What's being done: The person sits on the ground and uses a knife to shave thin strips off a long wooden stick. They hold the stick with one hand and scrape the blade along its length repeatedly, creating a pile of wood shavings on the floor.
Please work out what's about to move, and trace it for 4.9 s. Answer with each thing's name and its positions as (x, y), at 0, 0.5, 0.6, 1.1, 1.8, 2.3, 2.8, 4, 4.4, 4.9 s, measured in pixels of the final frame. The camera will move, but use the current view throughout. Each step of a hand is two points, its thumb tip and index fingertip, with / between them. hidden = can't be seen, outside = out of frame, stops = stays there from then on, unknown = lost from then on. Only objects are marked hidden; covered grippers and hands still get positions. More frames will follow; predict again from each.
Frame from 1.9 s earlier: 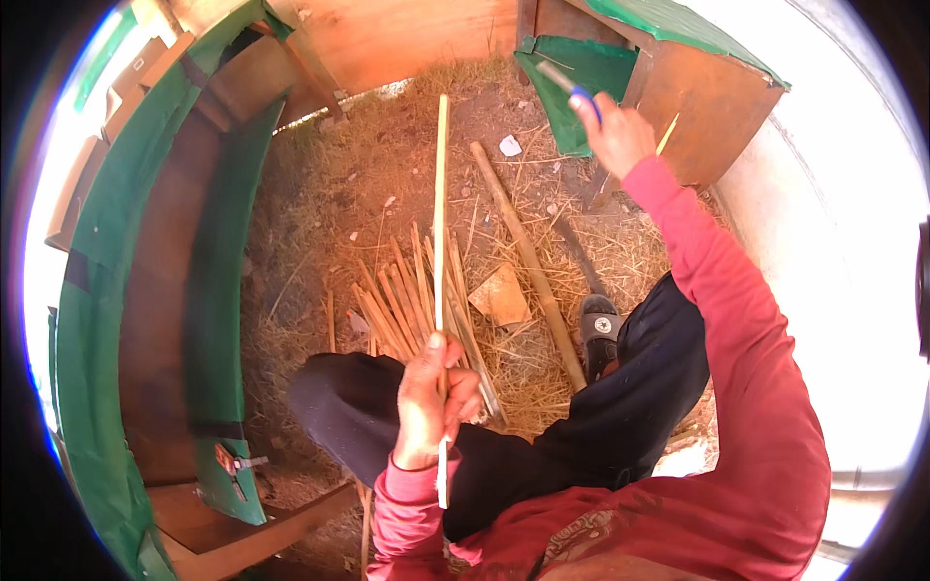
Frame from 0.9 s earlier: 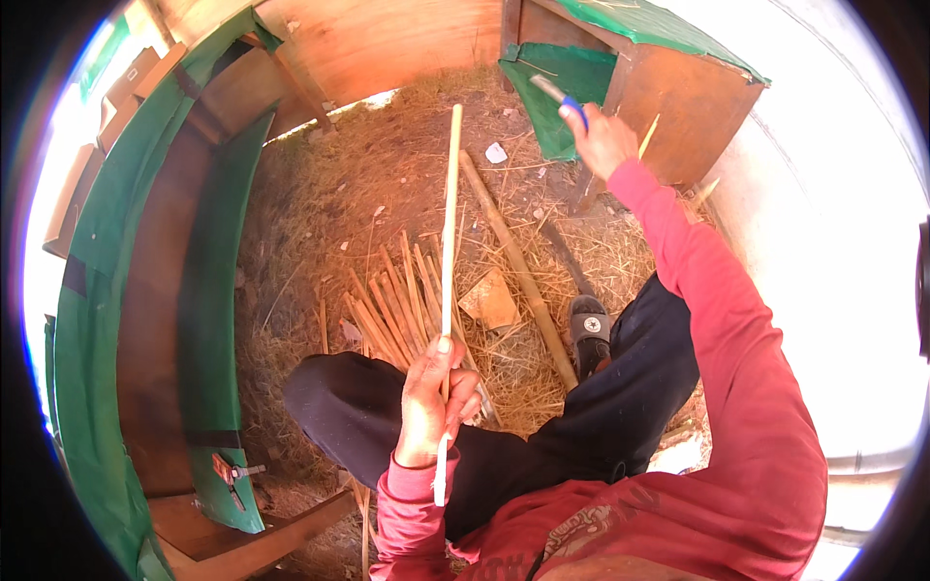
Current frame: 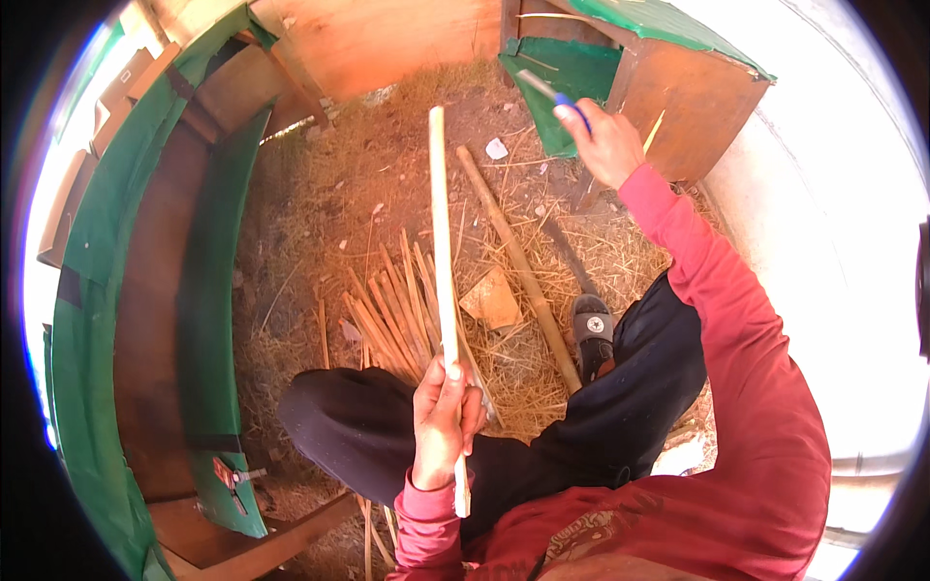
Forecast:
long pale wooden stick: (446, 308) (455, 299) (457, 301) (403, 303) (443, 300) (473, 297) (447, 298) (443, 300) (441, 360) (440, 289)
blue-handled knife: (559, 100) (465, 200) (485, 129) (468, 195) (480, 214) (535, 93) (467, 251) (446, 232) (584, 124) (450, 238)
left hand: (452, 366)/(470, 380) (456, 365)/(475, 385) (448, 368)/(469, 389) (390, 331)/(416, 366) (445, 347)/(458, 378) (466, 351)/(474, 385) (457, 348)/(472, 369) (458, 347)/(469, 363) (451, 392)/(465, 406) (457, 341)/(467, 339)
right hand: (558, 115)/(578, 125) (480, 218)/(508, 188) (494, 140)/(524, 129) (481, 217)/(503, 200) (494, 232)/(516, 215) (531, 105)/(561, 108) (488, 268)/(507, 240) (465, 240)/(484, 205) (585, 125)/(599, 138) (472, 257)/(498, 225)

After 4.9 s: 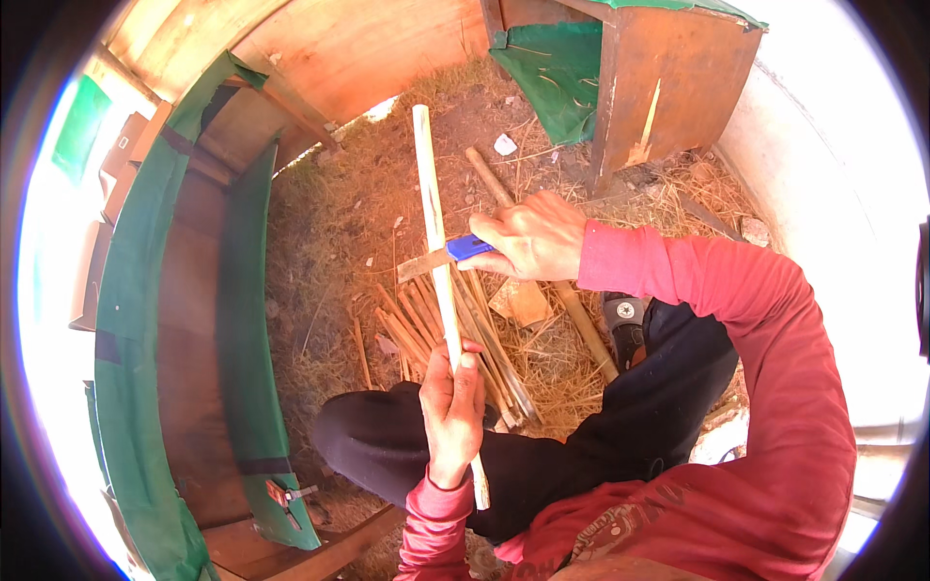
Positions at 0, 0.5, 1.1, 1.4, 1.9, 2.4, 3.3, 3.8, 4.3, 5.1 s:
long pale wooden stick: (446, 305) (443, 309) (447, 328) (456, 306) (432, 319) (429, 287) (415, 295) (425, 294) (433, 314) (428, 277)
blue-handled knife: (450, 253) (453, 165) (456, 218) (457, 196) (502, 118) (441, 268) (451, 256) (442, 268) (529, 112) (448, 259)
left hand: (468, 354)/(480, 350) (466, 349)/(479, 364) (466, 374)/(480, 376) (473, 358)/(484, 370) (448, 370)/(467, 368) (426, 325)/(461, 338) (419, 321)/(448, 329) (435, 315)/(454, 334) (442, 337)/(470, 344) (415, 293)/(445, 338)
right hand: (474, 268)/(496, 232) (467, 172)/(491, 150) (475, 237)/(489, 209) (473, 206)/(495, 175) (506, 133)/(530, 132) (470, 286)/(479, 245) (470, 274)/(495, 239) (462, 271)/(477, 238) (533, 127)/(550, 123) (466, 279)/(474, 236)

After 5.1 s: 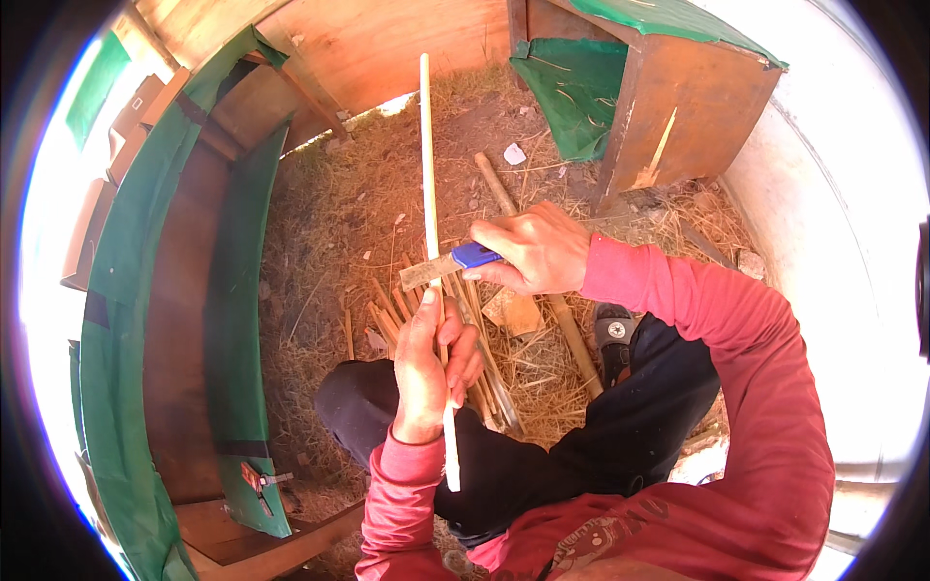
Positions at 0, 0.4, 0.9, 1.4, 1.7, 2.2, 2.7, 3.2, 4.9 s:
long pale wooden stick: (434, 276) (423, 298) (442, 299) (446, 297) (453, 302) (434, 307) (456, 305) (436, 314) (469, 305)
blue-handled knife: (455, 260) (516, 117) (455, 246) (460, 218) (595, 82) (453, 263) (467, 182) (525, 136) (530, 99)
left hand: (420, 290)/(446, 337) (413, 307)/(432, 357) (430, 307)/(441, 364) (435, 315)/(442, 373) (437, 344)/(435, 400) (423, 327)/(434, 381) (459, 323)/(459, 372) (446, 337)/(454, 376) (454, 323)/(471, 364)
right hand: (471, 281)/(482, 240) (513, 135)/(541, 130) (475, 258)/(496, 228) (477, 229)/(499, 203) (587, 87)/(612, 97) (472, 276)/(498, 251) (480, 197)/(508, 169) (531, 147)/(552, 152) (522, 124)/(553, 130)

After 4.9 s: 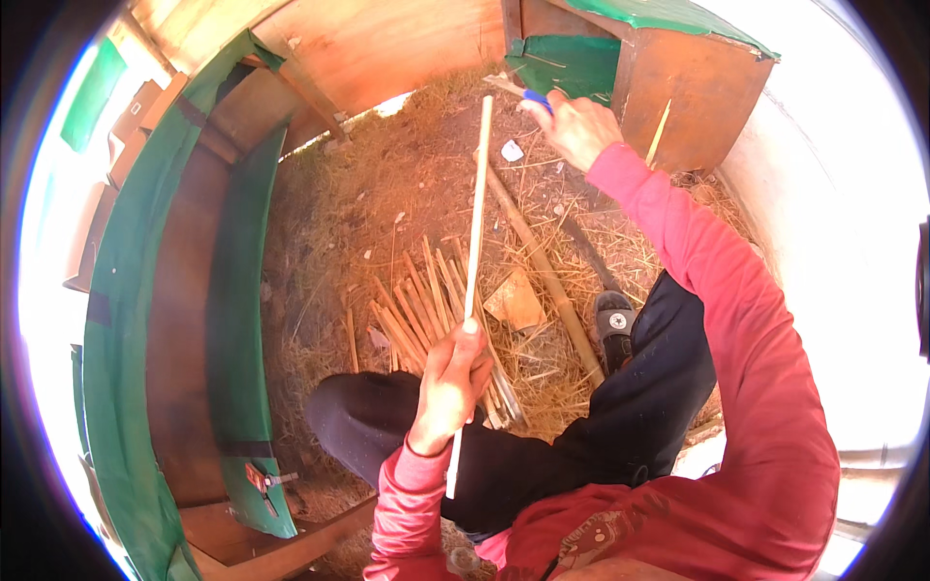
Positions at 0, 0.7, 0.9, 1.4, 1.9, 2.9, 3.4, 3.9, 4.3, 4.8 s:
long pale wooden stick: (471, 295) (449, 301) (483, 303) (428, 302) (495, 341) (551, 346) (505, 336) (516, 369) (498, 347) (509, 359)
blue-handled knife: (526, 94) (467, 169) (558, 101) (450, 239) (547, 105) (604, 86) (504, 300) (620, 75) (497, 286) (579, 123)
left hand: (457, 313)/(474, 354) (451, 319)/(464, 364) (471, 325)/(473, 371) (444, 320)/(459, 350) (500, 373)/(503, 402) (554, 387)/(559, 419) (514, 361)/(524, 396) (518, 401)/(526, 433) (492, 376)/(513, 411) (500, 386)/(517, 427)
right hand: (519, 119)/(548, 124) (479, 189)/(505, 172) (540, 114)/(565, 128) (470, 248)/(486, 222) (540, 125)/(564, 127) (591, 133)/(607, 139) (521, 316)/(538, 284) (612, 99)/(631, 112) (510, 294)/(532, 269) (574, 137)/(598, 147)

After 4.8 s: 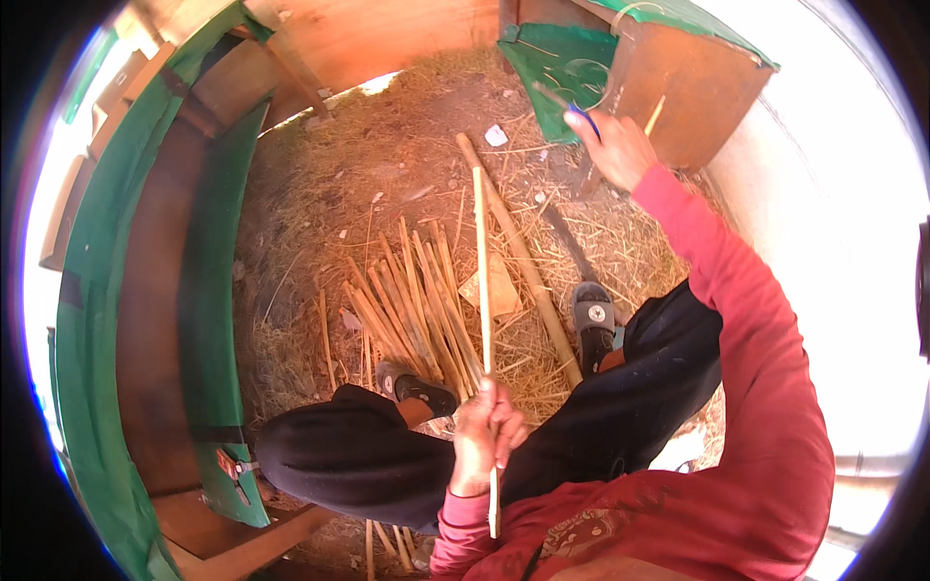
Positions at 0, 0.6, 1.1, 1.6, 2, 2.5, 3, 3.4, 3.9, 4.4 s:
long pale wooden stick: (487, 349) (509, 360) (482, 345) (514, 352) (491, 341) (493, 333) (456, 330) (485, 323) (491, 332) (478, 333)
blue-handled knife: (573, 109) (512, 197) (505, 241) (578, 106) (523, 205) (496, 216) (529, 173) (500, 279) (500, 180) (503, 244)
left hand: (477, 376)/(494, 420) (506, 384)/(520, 428) (493, 378)/(518, 392) (515, 406)/(523, 438) (508, 381)/(527, 384) (511, 376)/(515, 389) (462, 377)/(491, 374) (484, 373)/(507, 375) (504, 373)/(521, 385) (486, 371)/(505, 378)
right hand: (567, 123)/(589, 135) (524, 208)/(542, 204) (521, 256)/(532, 234) (573, 134)/(586, 129) (535, 221)/(551, 205) (512, 221)/(531, 197) (536, 195)/(556, 187) (516, 293)/(528, 259) (520, 185)/(547, 165) (515, 256)/(537, 234)

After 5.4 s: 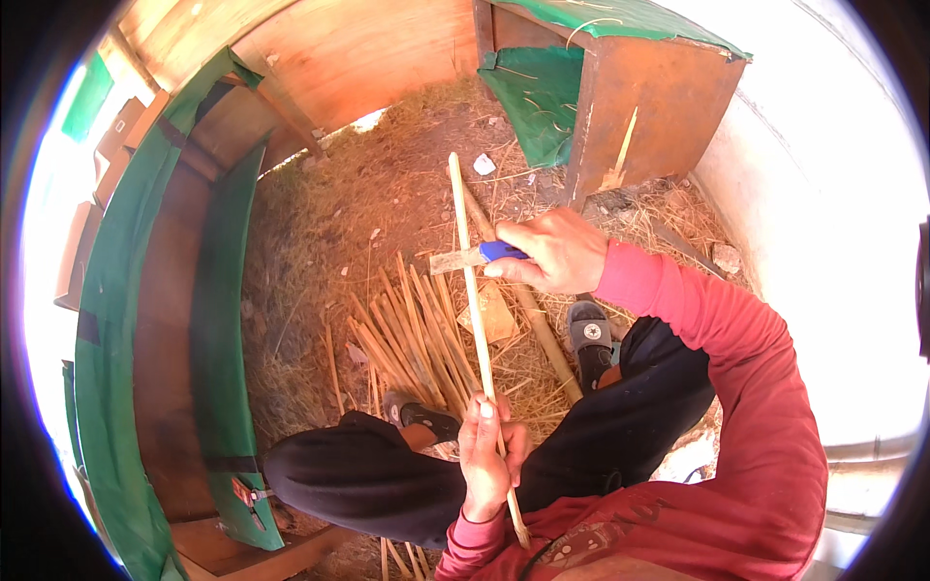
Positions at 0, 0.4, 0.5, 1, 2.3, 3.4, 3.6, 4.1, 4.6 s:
long pale wooden stick: (481, 349) (503, 355) (479, 353) (495, 361) (492, 351) (457, 356) (459, 354) (458, 354) (475, 357)
blue-handled knife: (482, 254) (552, 129) (532, 169) (504, 189) (499, 171) (512, 140) (460, 253) (520, 134) (484, 175)
left hand: (479, 402)/(507, 416) (495, 409)/(520, 434) (478, 400)/(503, 430) (490, 400)/(506, 433) (500, 408)/(514, 442) (474, 402)/(490, 425) (468, 405)/(487, 427) (467, 404)/(485, 432) (490, 424)/(503, 447)
right hand: (494, 259)/(519, 241) (549, 147)/(561, 152) (536, 185)/(546, 185) (510, 202)/(536, 190) (506, 189)/(532, 187) (512, 151)/(535, 157) (473, 260)/(500, 243) (517, 147)/(546, 150) (498, 178)/(525, 177)

